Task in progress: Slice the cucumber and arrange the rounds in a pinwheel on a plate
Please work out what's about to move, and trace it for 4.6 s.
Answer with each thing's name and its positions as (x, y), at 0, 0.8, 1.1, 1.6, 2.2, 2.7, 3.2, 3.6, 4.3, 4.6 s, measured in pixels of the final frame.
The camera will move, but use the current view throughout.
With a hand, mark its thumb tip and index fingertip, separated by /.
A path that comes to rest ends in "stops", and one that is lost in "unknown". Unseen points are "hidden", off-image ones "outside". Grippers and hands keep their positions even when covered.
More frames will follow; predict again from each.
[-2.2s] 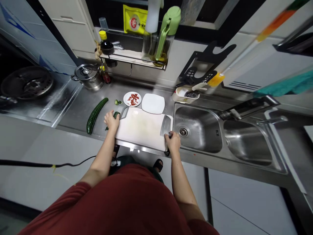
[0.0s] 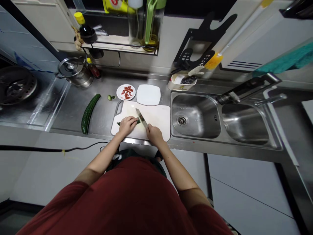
right hand: (147, 128)/(148, 128) (146, 131)/(147, 131) (147, 134)/(147, 134) (147, 133)/(147, 133) (146, 131)/(146, 131) (144, 128)/(143, 127) (146, 132)/(146, 132) (145, 129)/(144, 128) (143, 127)/(142, 126) (147, 134)/(146, 134)

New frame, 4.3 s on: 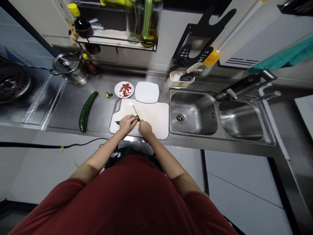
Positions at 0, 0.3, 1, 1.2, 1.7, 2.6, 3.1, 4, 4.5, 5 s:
kitchen knife with black handle: (137, 116) (142, 124) (139, 118) (141, 124) (138, 118) (142, 123) (145, 121) (150, 122) stops
round cucumber slice: hidden hidden hidden hidden hidden hidden hidden (147, 117) (145, 116) (134, 107)
left hand: (137, 121)/(138, 119) (137, 120)/(138, 118) (136, 120)/(137, 118) (136, 119)/(137, 118) (136, 119)/(137, 117) (135, 119)/(137, 116) (136, 120)/(137, 118) (139, 115)/(138, 109) (148, 120)/(147, 115) (134, 105)/(133, 104)
right hand: (142, 124)/(141, 124) (146, 132)/(145, 132) (142, 125)/(141, 125) (145, 131)/(144, 131) (142, 125)/(141, 124) (146, 131)/(145, 130) (149, 129)/(149, 129) (155, 128)/(157, 122) (155, 128)/(156, 120) (157, 128)/(158, 121)

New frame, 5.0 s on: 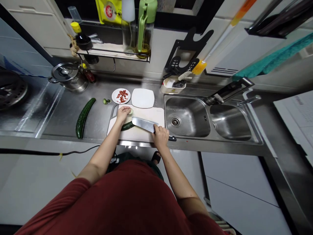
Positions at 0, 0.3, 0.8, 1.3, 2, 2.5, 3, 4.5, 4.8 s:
kitchen knife with black handle: (147, 125) (148, 125) (149, 125) (149, 125) (149, 125) (148, 125) (148, 122) (137, 125) (139, 128)
round cucumber slice: (131, 112) (126, 110) (123, 108) stops
left hand: (131, 110)/(130, 109) (125, 110)/(123, 109) (120, 109)/(120, 108) (122, 110)/(121, 108) (119, 108)/(119, 109) (119, 111)/(119, 110) (129, 120)/(130, 119) (133, 124)/(133, 122) (133, 124)/(133, 122)
right hand: (153, 132)/(154, 125) (155, 132)/(156, 126) (155, 132)/(156, 127) (155, 133)/(156, 127) (155, 132)/(156, 127) (154, 132)/(155, 128) (151, 130)/(150, 130) (142, 133)/(142, 133) (144, 137)/(144, 137)

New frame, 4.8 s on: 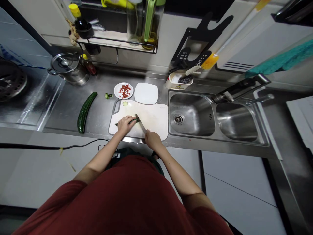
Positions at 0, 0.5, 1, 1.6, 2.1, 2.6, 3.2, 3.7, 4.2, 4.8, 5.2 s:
kitchen knife with black handle: (142, 125) (140, 123) (141, 124) (138, 120) (140, 124) (137, 119) (138, 121) (139, 123) (139, 122) (140, 124) (136, 118)
right hand: (147, 134)/(147, 135) (146, 131)/(145, 131) (146, 132)/(145, 132) (142, 127)/(142, 127) (145, 132)/(144, 132) (142, 126)/(141, 127) (143, 127)/(141, 127) (144, 130)/(143, 129) (144, 129)/(142, 129) (144, 132)/(143, 131) (141, 126)/(140, 126)

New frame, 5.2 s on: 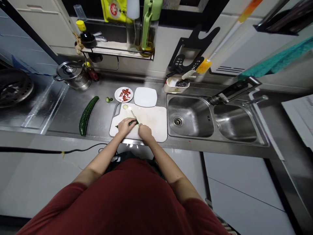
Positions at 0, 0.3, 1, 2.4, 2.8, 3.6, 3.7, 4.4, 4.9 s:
kitchen knife with black handle: (136, 120) (137, 121) (140, 127) (143, 127) (148, 124) (149, 124) stops
round cucumber slice: hidden hidden hidden hidden (143, 118) (125, 108) stops
left hand: (135, 122)/(136, 120) (135, 122)/(136, 120) (135, 122)/(136, 120) (135, 122)/(136, 119) (137, 118)/(135, 112) (124, 108)/(122, 108) (124, 108)/(122, 107) (126, 108)/(125, 108) (120, 106)/(119, 105)
right hand: (141, 128)/(140, 128) (141, 128)/(140, 128) (144, 134)/(144, 134) (148, 134)/(148, 134) (154, 130)/(153, 124) (156, 132)/(156, 125) stops

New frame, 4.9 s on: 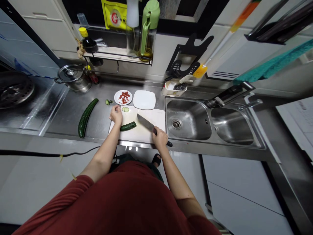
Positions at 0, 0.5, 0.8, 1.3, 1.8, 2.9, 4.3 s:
kitchen knife with black handle: (148, 125) (148, 119) (146, 119) (140, 122) (137, 124) stops
left hand: (119, 108)/(119, 107) (124, 118)/(124, 116) (129, 123)/(129, 122) (133, 124)/(134, 123) stops
right hand: (154, 132)/(155, 127) (153, 128)/(153, 125) (148, 128)/(147, 126) (143, 130)/(144, 130) (142, 131)/(142, 132) stops

